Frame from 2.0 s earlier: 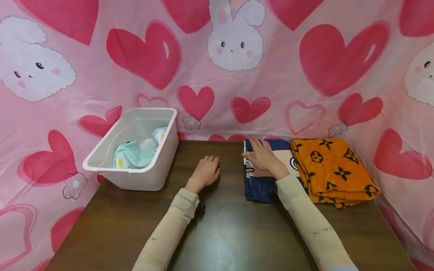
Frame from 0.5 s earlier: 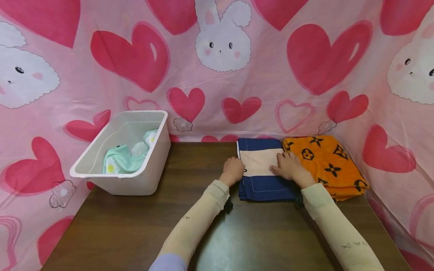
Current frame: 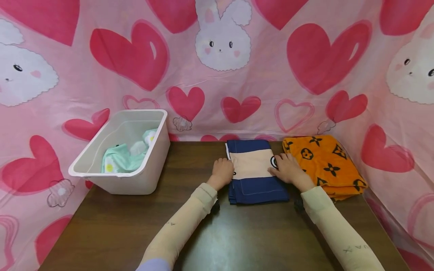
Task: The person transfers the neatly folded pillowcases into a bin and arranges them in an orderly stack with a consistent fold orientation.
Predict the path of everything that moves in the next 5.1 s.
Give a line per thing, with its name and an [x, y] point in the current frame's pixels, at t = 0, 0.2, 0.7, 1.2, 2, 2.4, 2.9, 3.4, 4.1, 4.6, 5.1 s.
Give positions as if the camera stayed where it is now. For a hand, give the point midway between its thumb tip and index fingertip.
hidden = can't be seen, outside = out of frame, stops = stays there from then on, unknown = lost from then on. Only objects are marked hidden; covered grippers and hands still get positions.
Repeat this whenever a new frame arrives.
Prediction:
navy and cream folded pillowcase: [255, 170] [251, 171] [250, 170] [251, 170] [251, 168] [250, 168] [248, 169] [245, 169] [242, 166] [240, 165] [238, 165]
left hand: [232, 169] [227, 170] [228, 170] [228, 169] [228, 164] [228, 164] [225, 165] [223, 164] [220, 162] [221, 159] [220, 158]
right hand: [273, 164] [270, 165] [271, 165] [270, 163] [269, 159] [269, 159] [267, 161] [265, 161] [263, 160] [261, 159] [258, 160]

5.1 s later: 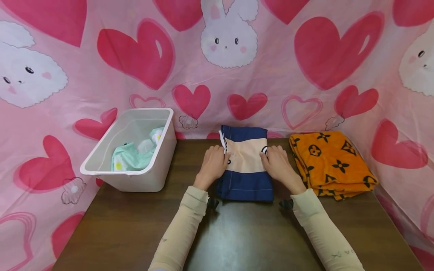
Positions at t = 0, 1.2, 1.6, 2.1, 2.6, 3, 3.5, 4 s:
navy and cream folded pillowcase: [245, 163] [238, 158] [238, 158] [234, 157] [232, 157] [229, 156] [226, 154] [225, 153]
left hand: [227, 156] [221, 151] [220, 150] [216, 150] [213, 149] [211, 148] [208, 145] [206, 144]
right hand: [265, 157] [256, 152] [256, 151] [253, 151] [250, 151] [248, 151] [246, 149] [244, 148]

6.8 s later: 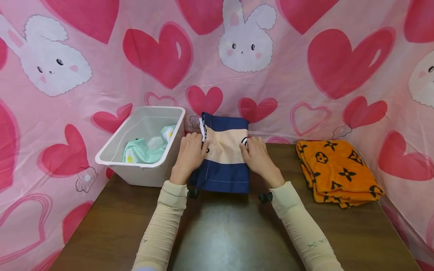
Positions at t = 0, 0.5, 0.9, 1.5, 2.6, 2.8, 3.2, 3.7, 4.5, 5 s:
navy and cream folded pillowcase: [223, 152] [221, 152] [220, 150] [218, 149] [215, 146] [214, 144] [212, 141] [208, 137] [201, 132] [194, 128]
right hand: [243, 148] [241, 147] [240, 146] [239, 144] [237, 141] [236, 140] [234, 135] [231, 132] [224, 128] [218, 125]

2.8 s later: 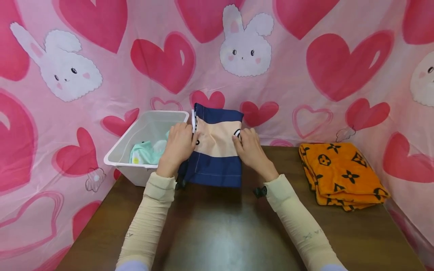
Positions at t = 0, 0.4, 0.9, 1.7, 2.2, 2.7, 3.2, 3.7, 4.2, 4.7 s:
navy and cream folded pillowcase: [215, 145] [213, 142] [209, 139] [202, 134] [196, 130] [191, 127] [187, 126] [182, 125] [177, 126] [171, 126]
left hand: [193, 135] [190, 130] [186, 128] [179, 120] [171, 116] [165, 112] [160, 110] [155, 111] [148, 112] [142, 113]
right hand: [237, 141] [234, 137] [231, 134] [224, 130] [219, 126] [214, 125] [207, 123] [204, 123] [200, 123] [194, 124]

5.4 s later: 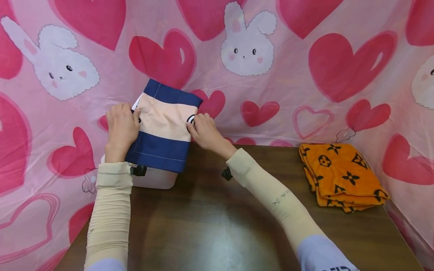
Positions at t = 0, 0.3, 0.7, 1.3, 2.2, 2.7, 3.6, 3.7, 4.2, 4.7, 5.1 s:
navy and cream folded pillowcase: [164, 126] [162, 127] [160, 126] [157, 128] [147, 126] [144, 124] [150, 128] [150, 129] [158, 144] stops
left hand: [131, 111] [129, 111] [127, 111] [124, 111] [115, 107] [114, 104] [120, 115] [120, 116] [121, 119] [141, 122] [163, 127]
right hand: [190, 126] [188, 127] [185, 127] [183, 128] [175, 126] [173, 127] [174, 129] [174, 130] [174, 130] [182, 130] [195, 137]

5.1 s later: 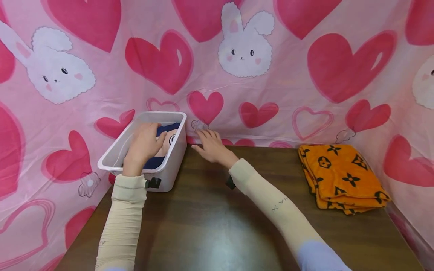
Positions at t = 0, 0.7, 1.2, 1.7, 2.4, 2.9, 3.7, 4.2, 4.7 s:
orange patterned folded pillowcase: [342, 177] [342, 177] [342, 177] [342, 177] [342, 177] [336, 177] [336, 177] [329, 178] [329, 178]
left hand: [160, 130] [215, 161] [241, 171] [255, 171] [273, 174] [288, 173] [308, 179] [311, 180] [309, 182]
right hand: [193, 139] [227, 152] [250, 160] [277, 159] [323, 158] [351, 160] [357, 170] [350, 173] [349, 171]

